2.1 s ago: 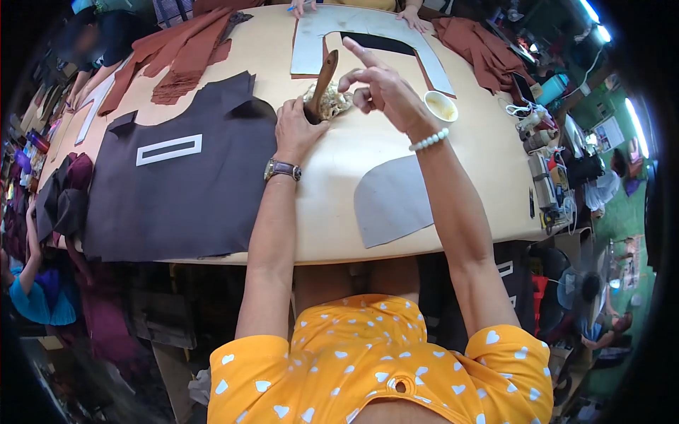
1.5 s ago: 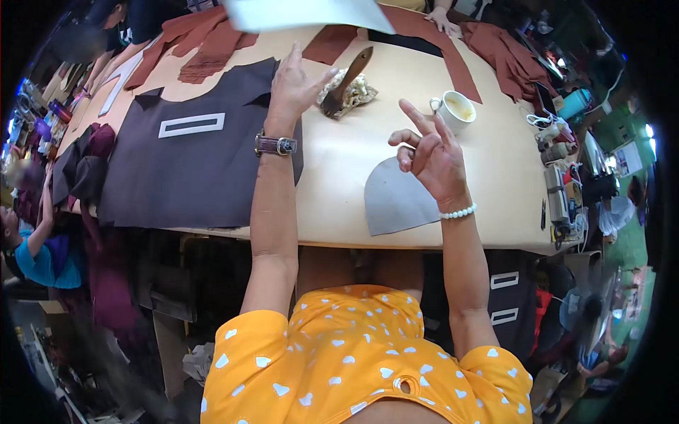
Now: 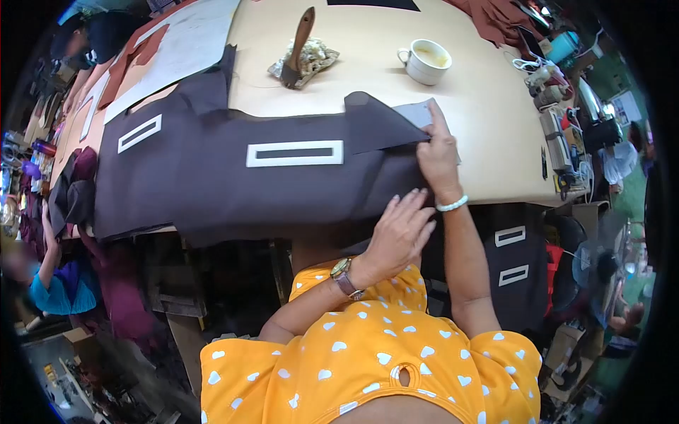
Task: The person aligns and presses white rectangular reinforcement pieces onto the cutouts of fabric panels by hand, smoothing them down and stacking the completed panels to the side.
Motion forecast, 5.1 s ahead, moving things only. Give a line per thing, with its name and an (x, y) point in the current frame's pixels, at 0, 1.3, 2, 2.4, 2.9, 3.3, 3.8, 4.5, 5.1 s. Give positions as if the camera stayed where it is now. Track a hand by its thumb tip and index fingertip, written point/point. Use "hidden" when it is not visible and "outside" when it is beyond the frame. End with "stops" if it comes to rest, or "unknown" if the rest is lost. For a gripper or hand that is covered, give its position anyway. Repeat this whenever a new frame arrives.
dark fabric panel with white rectangle: (295, 165) (390, 163) stops
left hand: (428, 227)/(428, 208) (367, 187)/(353, 155) unknown
right hand: (427, 141)/(433, 101) (419, 71)/(434, 60) (451, 73)/(438, 69) (453, 159)/(428, 140) (445, 164)/(432, 138) (442, 162)/(437, 137) unknown

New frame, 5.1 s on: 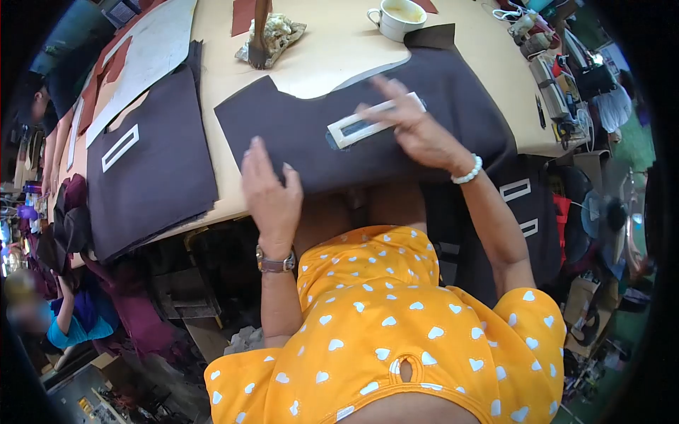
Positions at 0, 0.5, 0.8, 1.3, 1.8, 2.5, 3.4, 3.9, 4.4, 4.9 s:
dark fabric panel with white rectangle: (376, 128) (373, 128) (374, 129) (377, 129) (381, 133) (521, 338) (506, 272) (522, 272) stops
grey piece with one rounded corner: (371, 72) (371, 72) (371, 72) (371, 72) (371, 72) (371, 72) (371, 72) (381, 106) (366, 113) (357, 100)
left hand: (283, 164)/(256, 140) (269, 159)/(238, 154) (269, 154)/(251, 148) (260, 157)/(228, 130) (243, 158)/(234, 135) (494, 314)/(521, 303) (459, 277)/(468, 248) (420, 166)/(415, 128) (328, 164)/(298, 137) (165, 90)/(152, 94)
right hand: (394, 127)/(361, 109) (373, 151)/(355, 129) (368, 154)/(340, 141) (470, 81)/(488, 67) (501, 92)/(520, 74) (573, 330)/(587, 323) (560, 242)/(573, 239) (527, 158)/(548, 149) (441, 110)/(453, 84) (441, 111)/(455, 85)

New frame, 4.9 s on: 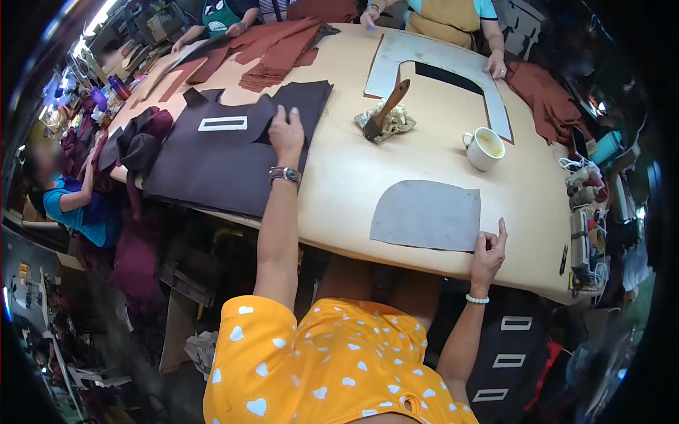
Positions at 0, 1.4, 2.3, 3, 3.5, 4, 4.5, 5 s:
dark fabric panel with white rectangle: (223, 137) (425, 249) (428, 224) stops
left hand: (294, 110)/(280, 105) (343, 206)/(318, 188) (352, 168)/(350, 166) (353, 171)/(352, 153) (352, 171)/(352, 151) (353, 171)/(353, 152) (353, 173)/(353, 155) (353, 171)/(349, 150)
right hand: (484, 236)/(503, 219) (506, 223)/(532, 214) (521, 203)/(544, 189) (491, 144)/(497, 142) (490, 202)/(478, 187) (470, 242)/(468, 216) (471, 237)/(473, 212) (453, 240)/(452, 210)

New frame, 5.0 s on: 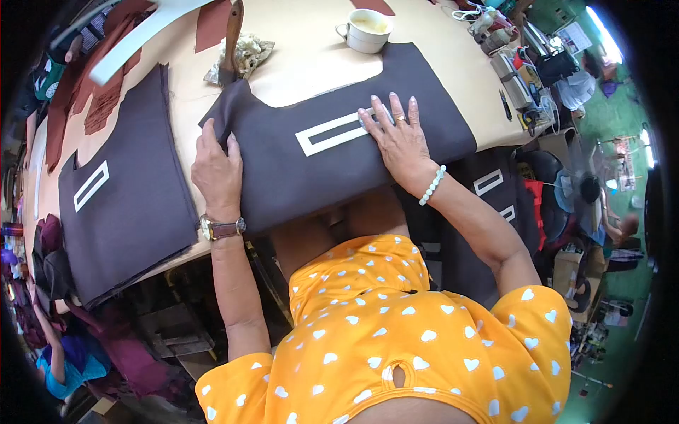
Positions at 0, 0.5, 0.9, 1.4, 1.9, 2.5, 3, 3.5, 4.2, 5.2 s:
dark fabric panel with white rectangle: (344, 139) (344, 139) (344, 137) (345, 138) (343, 138) (347, 139) (376, 138) (486, 313) (486, 208) (504, 258)
left hand: (229, 136)/(210, 118) (230, 136)/(212, 122) (231, 144)/(205, 129) (224, 167)/(198, 138) (222, 177)/(208, 154) (222, 156)/(212, 131) (215, 161)/(195, 114) (472, 289)/(496, 273) (446, 203)/(451, 176) (454, 190)/(464, 175)
right hand: (382, 139)/(363, 109) (331, 155)/(309, 126) (329, 162)/(295, 146) (423, 105)/(412, 84) (328, 170)/(305, 151) (426, 79)/(441, 65) (482, 91)/(491, 75) (547, 294)/(556, 282) (533, 174)/(543, 169) (512, 150)/(533, 143)

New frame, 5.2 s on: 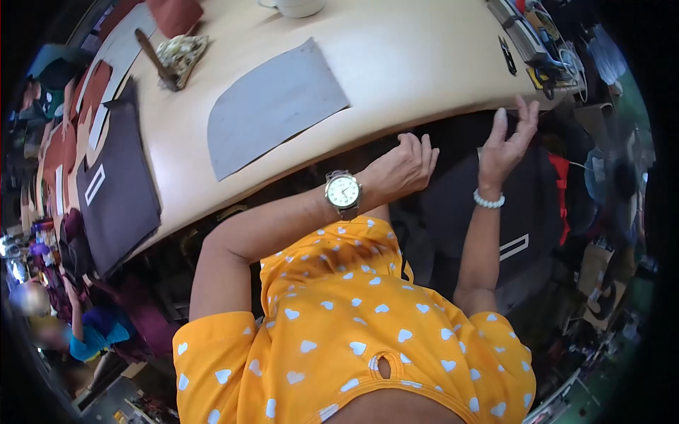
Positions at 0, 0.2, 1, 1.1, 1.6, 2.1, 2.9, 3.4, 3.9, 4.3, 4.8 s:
dark fabric panel with white rectangle: (107, 192) (107, 192) (107, 192) (107, 192) (107, 192) (102, 192) (100, 194) (97, 195) (93, 199) stops
left hand: (417, 165)/(433, 145) (403, 162)/(413, 142) (378, 179)/(392, 167) (372, 180)/(385, 168) (210, 126)/(211, 111) (136, 159)/(132, 159) (121, 165)/(123, 161) (124, 167)/(128, 166) (122, 169)/(126, 167) (119, 172)/(124, 168) (129, 177)/(131, 174)
right hand: (500, 110)/(535, 101) (425, 129)/(441, 88) (324, 181)/(301, 166) (310, 190)/(288, 149) (343, 76)/(326, 58) (372, 64)/(388, 37) stops

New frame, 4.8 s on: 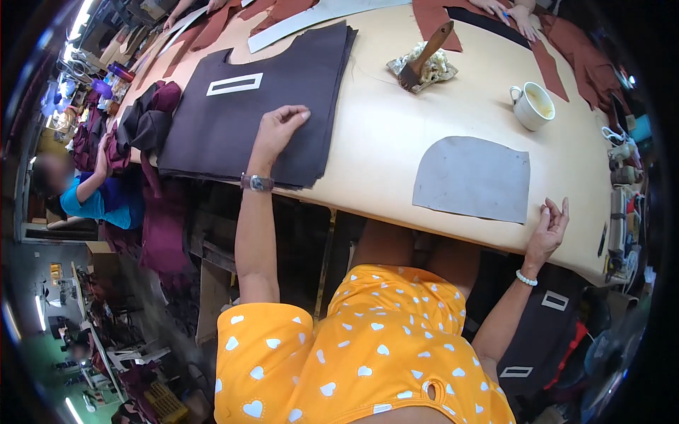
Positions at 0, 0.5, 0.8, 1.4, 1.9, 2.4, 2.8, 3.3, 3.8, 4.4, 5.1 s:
dark fabric panel with white rectangle: (238, 100) (238, 106) (238, 108) (237, 105) (235, 100) (258, 129) (415, 171) (485, 189) (484, 185) (484, 182) (480, 189)
left hand: (307, 117)/(304, 115) (313, 184)/(302, 163) (303, 181)/(299, 169) (285, 160)/(287, 159) (295, 154)/(297, 152) (381, 216)/(380, 212) (457, 273)/(468, 248) (445, 213)/(443, 177) unknown
right hand: (548, 210)/(564, 197) (548, 209)/(563, 197) (548, 209)/(563, 197) (548, 209)/(563, 196) (439, 168)/(449, 129) (366, 88)/(382, 51) (519, 157)/(538, 125) (559, 182)/(577, 159) (529, 109)/(544, 104) (554, 121)/(544, 115) (519, 211)/(506, 185)

